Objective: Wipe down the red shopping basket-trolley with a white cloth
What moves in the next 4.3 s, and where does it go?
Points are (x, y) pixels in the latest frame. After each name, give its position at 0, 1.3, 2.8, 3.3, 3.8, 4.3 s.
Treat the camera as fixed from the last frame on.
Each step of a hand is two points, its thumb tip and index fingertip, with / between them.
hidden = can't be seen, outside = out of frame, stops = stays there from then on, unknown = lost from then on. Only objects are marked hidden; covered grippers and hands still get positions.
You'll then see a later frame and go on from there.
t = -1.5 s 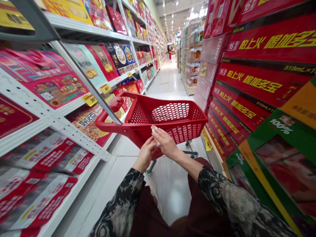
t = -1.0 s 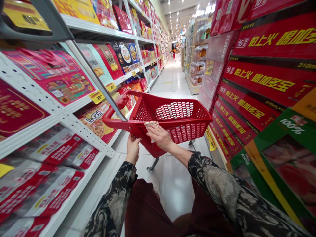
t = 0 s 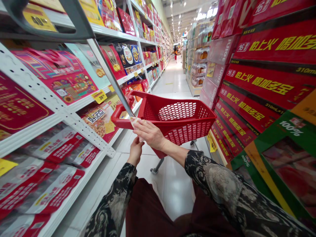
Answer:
red shopping basket-trolley: (169, 122) (163, 122) (159, 119) (159, 117) (167, 119) (165, 118)
white cloth: (137, 124) (122, 116) (180, 122) (186, 113) (172, 119) (171, 144)
left hand: (145, 142)/(144, 135) (122, 131)/(111, 121) (145, 128)/(143, 118) (158, 128)/(155, 118) (161, 146)/(167, 138) (163, 150)/(159, 135)
right hand: (139, 135)/(134, 132) (129, 131)/(125, 128) (181, 125)/(177, 122) (186, 118)/(183, 115) (171, 124)/(168, 116) (170, 150)/(168, 142)

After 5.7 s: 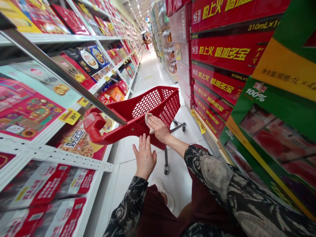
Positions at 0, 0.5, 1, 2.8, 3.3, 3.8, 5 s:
white cloth: (149, 121) (154, 126) (158, 116) (135, 123) (121, 130) (110, 131) (118, 128)
right hand: (151, 127)/(145, 121) (154, 131)/(149, 126) (158, 120)/(154, 115) (141, 125)/(135, 118) (128, 135)/(121, 129) (117, 138)/(108, 134) (126, 130)/(115, 119)

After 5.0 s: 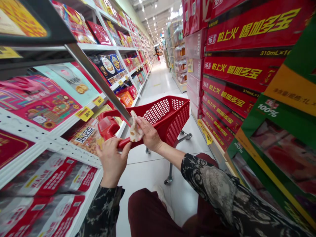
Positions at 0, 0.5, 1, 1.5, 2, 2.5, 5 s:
red shopping basket-trolley: (152, 122) (147, 125) (142, 126) (134, 128) (136, 127) (138, 129) (147, 126)
white cloth: (136, 128) (149, 123) (131, 143) (129, 144) (141, 125) (150, 120) (136, 125)
left hand: (129, 142)/(124, 141) (141, 141)/(132, 130) (133, 150)/(125, 133) (137, 154)/(130, 136) (135, 144)/(128, 129) (142, 144)/(134, 128) (138, 135)/(137, 127)
right hand: (142, 130)/(135, 119) (155, 127)/(149, 117) (139, 143)/(132, 141) (128, 148)/(123, 146) (137, 144)/(135, 139) (149, 118)/(144, 113) (142, 130)/(139, 116)

